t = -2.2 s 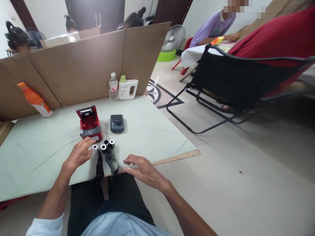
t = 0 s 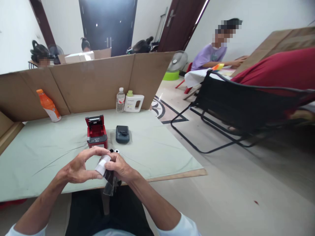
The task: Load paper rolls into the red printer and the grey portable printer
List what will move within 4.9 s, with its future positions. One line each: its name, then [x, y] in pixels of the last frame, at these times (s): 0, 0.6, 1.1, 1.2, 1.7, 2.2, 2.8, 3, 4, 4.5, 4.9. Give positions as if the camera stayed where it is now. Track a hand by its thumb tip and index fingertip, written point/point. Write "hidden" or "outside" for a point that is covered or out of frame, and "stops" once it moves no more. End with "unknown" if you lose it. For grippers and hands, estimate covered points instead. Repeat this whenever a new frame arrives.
white paper roll with wide black tail: [103, 165] [93, 136] [97, 132] [97, 133] [97, 135] [97, 135] hidden hidden hidden hidden hidden
left hand: [104, 178]/[109, 155] [88, 140]/[93, 135] [91, 134]/[96, 131] [91, 134]/[96, 131] [91, 134]/[97, 132] [89, 125]/[87, 115] [89, 145]/[92, 134] [90, 145]/[92, 135] [90, 146]/[92, 136] [89, 146]/[90, 132] [90, 147]/[91, 136]
right hand: [106, 166]/[104, 168] [96, 151]/[99, 138] [97, 145]/[96, 142] [96, 145]/[95, 142] [95, 146]/[95, 143] [93, 152]/[92, 149] [95, 153]/[93, 151] [95, 153]/[93, 151] [104, 138]/[101, 136] [104, 140]/[102, 131] [103, 140]/[103, 133]

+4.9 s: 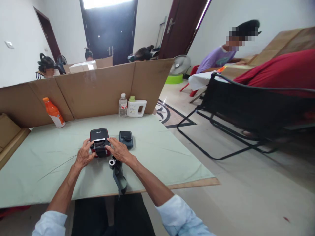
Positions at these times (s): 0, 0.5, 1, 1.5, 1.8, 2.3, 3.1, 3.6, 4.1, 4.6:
red printer with black lid: [100, 142] [100, 142] [76, 145] [71, 147] stops
grey portable printer: [126, 140] [126, 140] [126, 140] [126, 140] [126, 140] [126, 139] [105, 138] [104, 141] stops
white paper roll with long dark tail: [112, 163] [112, 163] [112, 163] [112, 163] [112, 163] [112, 163] [112, 163] [112, 163] [106, 162] [106, 160]
left hand: [94, 152]/[95, 141] [98, 153]/[93, 137] [74, 155]/[69, 141] [64, 159]/[62, 145] [85, 159]/[89, 152] [123, 147]/[124, 134] [103, 147]/[102, 136] [104, 158]/[104, 150] [105, 165]/[108, 161] [108, 160]/[114, 152]
right hand: [107, 146]/[106, 139] [105, 148]/[105, 142] [78, 152]/[79, 144] [79, 149]/[78, 142] [130, 132]/[127, 133] [130, 143]/[131, 136] [110, 144]/[108, 137] [116, 145]/[113, 145] [116, 151]/[115, 156] [117, 151]/[116, 156]

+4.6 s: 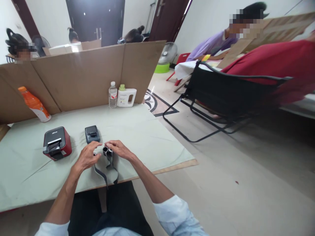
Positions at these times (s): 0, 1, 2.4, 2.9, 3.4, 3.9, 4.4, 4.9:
thin black paper roll: [106, 150] [102, 142] [98, 147] [102, 156] stops
left hand: [98, 154]/[103, 145] [87, 140]/[91, 136] [91, 142]/[88, 133] [91, 143]/[88, 135] [91, 144]/[89, 137] [93, 145]/[88, 137] [94, 145]/[89, 135] [85, 136]/[88, 135]
right hand: [106, 144]/[105, 148] [102, 139]/[103, 138] [98, 144]/[98, 143] [100, 151]/[100, 151] [98, 142]/[97, 133] [98, 143]/[97, 135] [97, 144]/[97, 137] [97, 143]/[97, 134]

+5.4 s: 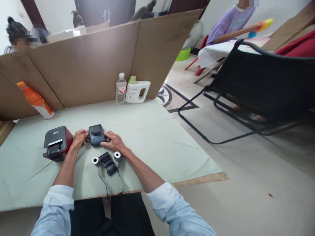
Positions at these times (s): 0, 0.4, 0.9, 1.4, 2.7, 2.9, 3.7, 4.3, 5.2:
small white paper roll with short grey tail: hidden hidden hidden hidden hidden hidden [96, 131] [96, 131] [108, 133]
left hand: [90, 134]/[88, 134] [89, 134]/[88, 134] [89, 135]/[89, 132] [89, 135]/[90, 129] [90, 135]/[89, 128] [90, 135]/[89, 128] [89, 124]/[90, 126] [94, 133]/[96, 131] [110, 130]/[109, 129]
right hand: [100, 144]/[101, 135] [100, 144]/[101, 135] [100, 144]/[100, 136] [100, 144]/[101, 138] [100, 144]/[101, 138] [100, 143]/[101, 138] [101, 143]/[101, 136] [101, 141]/[100, 134] [108, 134]/[110, 133]

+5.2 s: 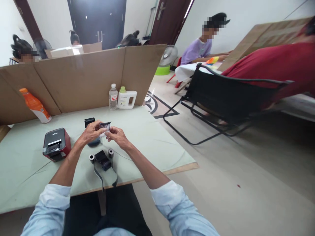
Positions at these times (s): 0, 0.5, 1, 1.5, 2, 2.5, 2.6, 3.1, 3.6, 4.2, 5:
thin black paper roll: [101, 157] [101, 157] [101, 157] [104, 155] [100, 142] [99, 145] [98, 148] [95, 140] [94, 142] [92, 134] [92, 136]
small white paper roll with short grey tail: [104, 132] [123, 151] [120, 157] stops
left hand: [106, 129]/[105, 129] [118, 150]/[124, 152] [104, 149]/[111, 145] [96, 156]/[102, 152] [95, 144]/[100, 138] [93, 146]/[100, 139] [91, 148]/[100, 141] [92, 143]/[96, 143] [91, 144]/[96, 141] [88, 134]/[92, 130] [83, 133]/[88, 127]
right hand: [104, 133]/[106, 133] [127, 150]/[126, 152] [123, 162]/[123, 164] [124, 149]/[123, 151] [104, 144]/[104, 136] [102, 151]/[95, 147] [104, 154]/[95, 150] [99, 137]/[101, 144] [101, 141]/[99, 143] [97, 135]/[93, 134] [98, 140]/[96, 140]

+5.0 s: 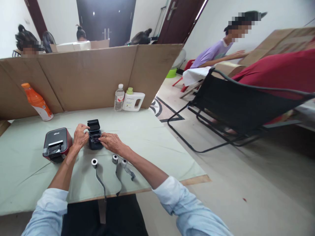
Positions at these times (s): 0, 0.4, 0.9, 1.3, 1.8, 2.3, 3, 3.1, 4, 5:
red printer with black lid: [58, 145] [58, 145] [58, 145] [58, 145] [58, 145] [58, 145] [58, 145] [58, 145] [72, 140] [97, 137]
grey portable printer: [95, 138] [96, 139] [96, 139] [96, 139] [96, 138] [119, 132] [122, 137] stops
left hand: [86, 133]/[91, 128] [88, 132]/[90, 122] [94, 147]/[93, 135] [94, 150]/[92, 136] [94, 149]/[93, 134] [115, 143]/[117, 128] [62, 132]/[57, 120] [44, 137]/[35, 128] [69, 143]/[69, 137] [88, 149]/[87, 135]
right hand: [101, 142]/[99, 142] [101, 145]/[100, 145] [102, 147]/[99, 144] [101, 145]/[98, 134] [101, 147]/[100, 133] [123, 141]/[123, 129] [131, 143]/[134, 134] [130, 140]/[133, 130] [77, 154]/[75, 144] [105, 148]/[101, 134]

